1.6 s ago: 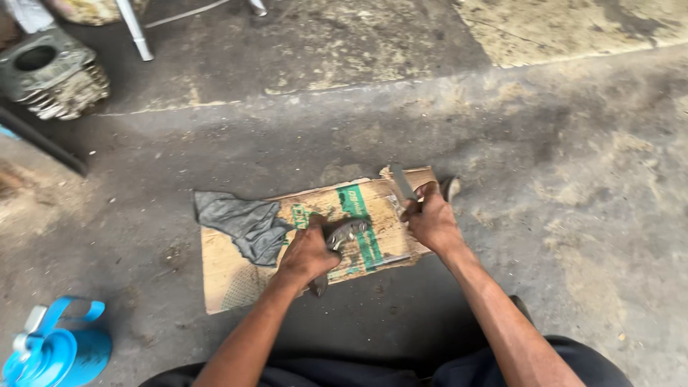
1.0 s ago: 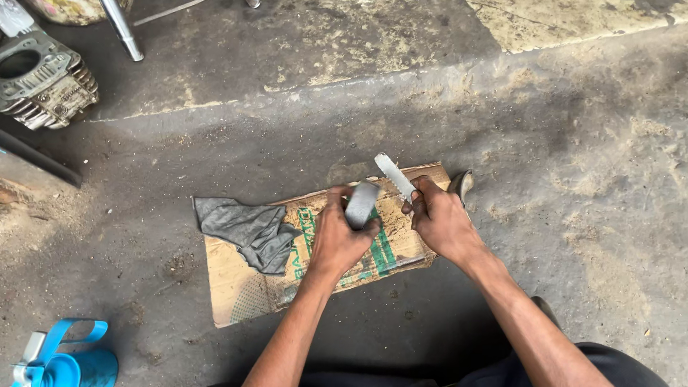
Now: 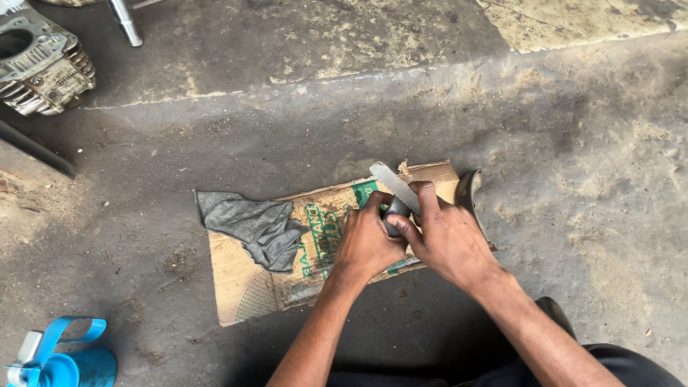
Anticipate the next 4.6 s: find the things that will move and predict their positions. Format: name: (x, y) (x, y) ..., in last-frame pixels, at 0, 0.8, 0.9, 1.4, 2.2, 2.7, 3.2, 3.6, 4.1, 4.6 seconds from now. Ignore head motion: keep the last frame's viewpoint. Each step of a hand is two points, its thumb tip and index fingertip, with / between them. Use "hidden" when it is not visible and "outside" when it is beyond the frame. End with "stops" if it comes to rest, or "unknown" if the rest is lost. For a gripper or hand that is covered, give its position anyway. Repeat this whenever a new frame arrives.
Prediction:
curved metal brake shoe: (396, 214) (343, 234) (343, 235) (341, 247) stops
flat metal file blade: (410, 198) (393, 240) (391, 241) (387, 239) (390, 246) (386, 231) (394, 246) (389, 229) (389, 234) (394, 244)
left hand: (400, 232)/(392, 205) (365, 249)/(357, 228) (364, 250)/(355, 234) (357, 241)/(355, 239) (361, 253)/(352, 244) (356, 246)/(354, 241) (360, 251)/(356, 243) (363, 246)/(362, 243) (364, 247)/(362, 232) (365, 246)/(362, 238)
right hand: (396, 219)/(417, 183) (403, 235)/(405, 226) (393, 236)/(397, 226) (386, 230)/(392, 232) (388, 230)/(392, 235) (385, 220)/(391, 224) (390, 234)/(393, 247) (388, 225)/(387, 230) (389, 226)/(384, 239) (396, 233)/(391, 249)

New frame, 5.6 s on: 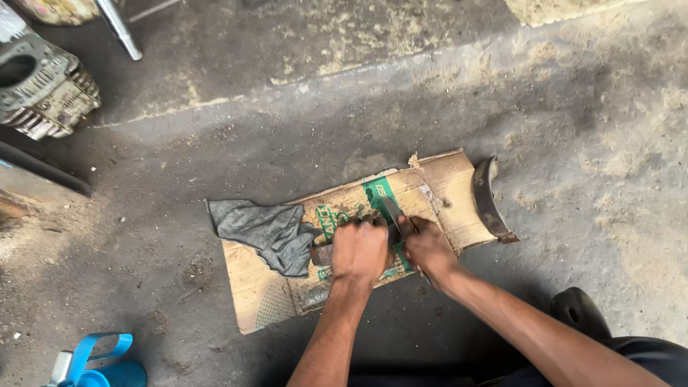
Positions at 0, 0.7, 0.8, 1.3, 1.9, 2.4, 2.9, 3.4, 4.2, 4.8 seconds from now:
curved metal brake shoe: (357, 244) (356, 242) (355, 241) (357, 237) (355, 239) (356, 237) (368, 247) (367, 251) (371, 258) (373, 255)
flat metal file blade: (402, 231) (399, 226) (405, 235) (412, 245) (412, 251) (414, 255) (407, 216) (403, 224) (417, 231) (417, 228)
left hand: (376, 243)/(374, 239) (376, 244)/(374, 234) (375, 245)/(373, 234) (379, 248)/(371, 234) (380, 249)/(371, 236) (381, 245)/(372, 232) (391, 255)/(384, 245) (383, 252)/(381, 250) (390, 252)/(388, 253) (393, 253)/(390, 252)
right hand: (398, 223)/(393, 235) (400, 216)/(402, 233) (405, 226)/(409, 244) (405, 225)/(407, 239) (405, 232)/(408, 246) (412, 240)/(408, 247) (404, 208)/(408, 212) (404, 222)/(398, 211) (416, 231)/(411, 212) (420, 236)/(413, 215)

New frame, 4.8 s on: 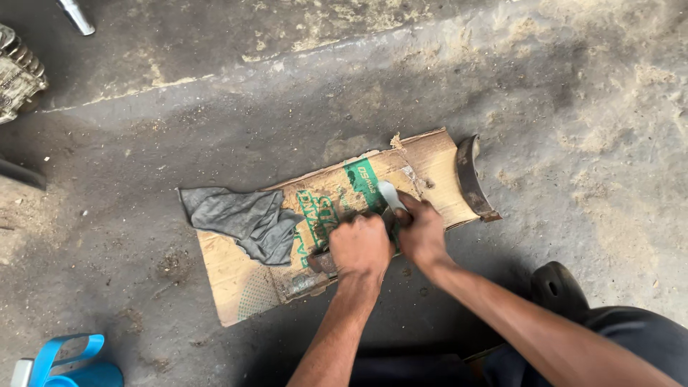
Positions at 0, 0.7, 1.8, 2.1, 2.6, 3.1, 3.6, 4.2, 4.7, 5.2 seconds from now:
curved metal brake shoe: (356, 240) (353, 240) (356, 241) (355, 240) (355, 239) (356, 235) (354, 227) (349, 218) stops
flat metal file blade: (400, 210) (397, 212) (400, 219) (397, 224) (399, 213) (403, 215) (406, 231) (402, 220) stops
left hand: (376, 236)/(373, 235) (373, 231)/(370, 232) (374, 230)/(370, 232) (376, 229)/(370, 231) (375, 228)/(370, 228) (374, 229)/(370, 230) (382, 230)/(360, 227) (372, 233)/(357, 220) (377, 224)/(361, 215) (376, 223)/(358, 210)
right hand: (403, 217)/(395, 196) (402, 219)/(397, 199) (402, 221)/(397, 199) (400, 224)/(396, 200) (399, 212)/(394, 189) (404, 218)/(397, 199) (398, 217)/(402, 198) (402, 208)/(401, 209) (399, 203)/(401, 206) (405, 207)/(402, 215)

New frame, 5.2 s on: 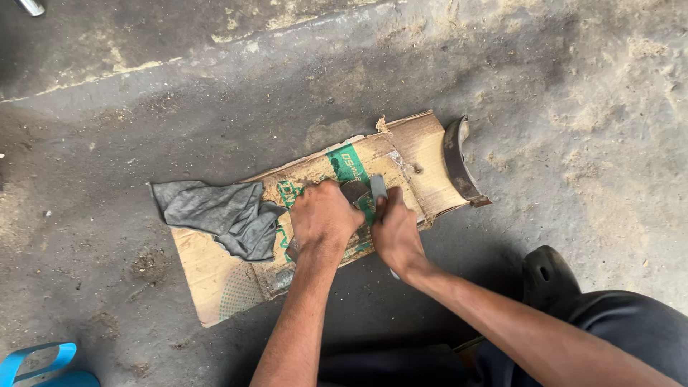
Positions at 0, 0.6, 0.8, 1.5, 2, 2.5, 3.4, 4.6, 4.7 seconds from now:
flat metal file blade: (383, 212) (377, 213) (373, 209) (370, 205) (380, 205) (375, 219) (378, 227) (374, 195) (377, 195)
right hand: (385, 200)/(383, 208) (375, 197)/(380, 201) (372, 200)/(377, 204) (365, 192)/(372, 200) (380, 191)/(380, 193) (367, 195)/(371, 203) (364, 205)/(361, 206) (376, 198)/(379, 202) (377, 191)/(382, 198)

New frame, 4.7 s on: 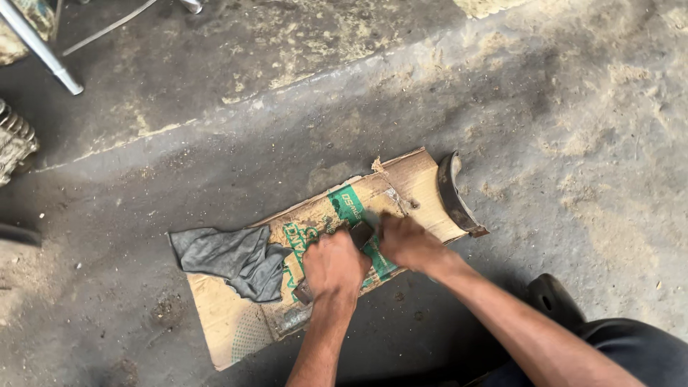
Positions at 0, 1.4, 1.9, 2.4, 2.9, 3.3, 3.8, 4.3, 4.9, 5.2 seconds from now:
curved metal brake shoe: (338, 254) (342, 255) (343, 255) (342, 201) (321, 222) (317, 227) (331, 228) (334, 226) (334, 226) (351, 226)
flat metal file blade: (381, 229) (398, 198) (390, 201) (385, 171) (355, 179) (322, 214) (337, 217) (338, 216) (337, 217) (353, 208)
left hand: (352, 252)/(346, 248) (359, 257)/(353, 252) (358, 257)/(351, 249) (363, 219)/(342, 199) (275, 191)/(294, 193) (279, 205)/(302, 198) (290, 212)/(304, 199) (302, 213)/(315, 203) (298, 209)/(316, 200) (322, 207)/(334, 202)
right hand: (380, 225)/(386, 232) (392, 169)/(399, 194) (375, 186)/(374, 194) (376, 163)/(373, 161) (350, 190)/(356, 193) (325, 223)/(319, 191) (341, 228)/(343, 203) (342, 228)/(342, 199) (346, 232)/(344, 203) (361, 221)/(358, 191)

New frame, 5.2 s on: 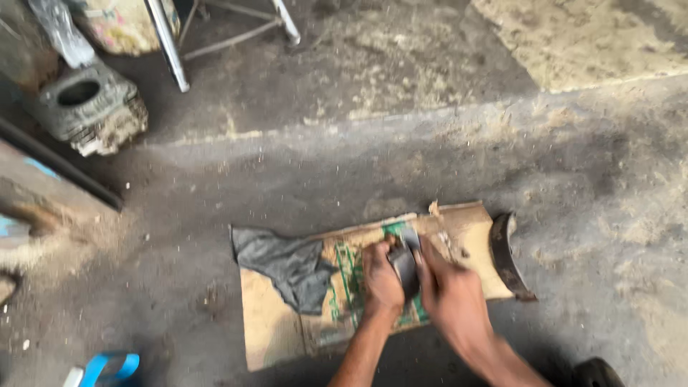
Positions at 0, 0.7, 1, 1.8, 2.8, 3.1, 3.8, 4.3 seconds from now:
curved metal brake shoe: (404, 269) (388, 266) (400, 270) (403, 272) (399, 271) (405, 265) (407, 264) (395, 274)
flat metal file blade: (415, 249) (393, 255) (403, 251) (411, 254) (395, 261) (408, 248) (409, 247) (381, 257)
left hand: (381, 245)/(392, 244) (367, 244)/(375, 248) (385, 253)/(383, 254) (387, 254)/(385, 257) (385, 246)/(385, 242) (389, 246)/(391, 249) (395, 249)/(391, 248) (366, 243)/(377, 242)
right hand: (420, 262)/(422, 235) (403, 267)/(392, 242) (413, 261)/(406, 241) (419, 265)/(414, 246) (407, 274)/(399, 253) (420, 261)/(416, 243) (421, 261)/(414, 239) (404, 285)/(385, 248)

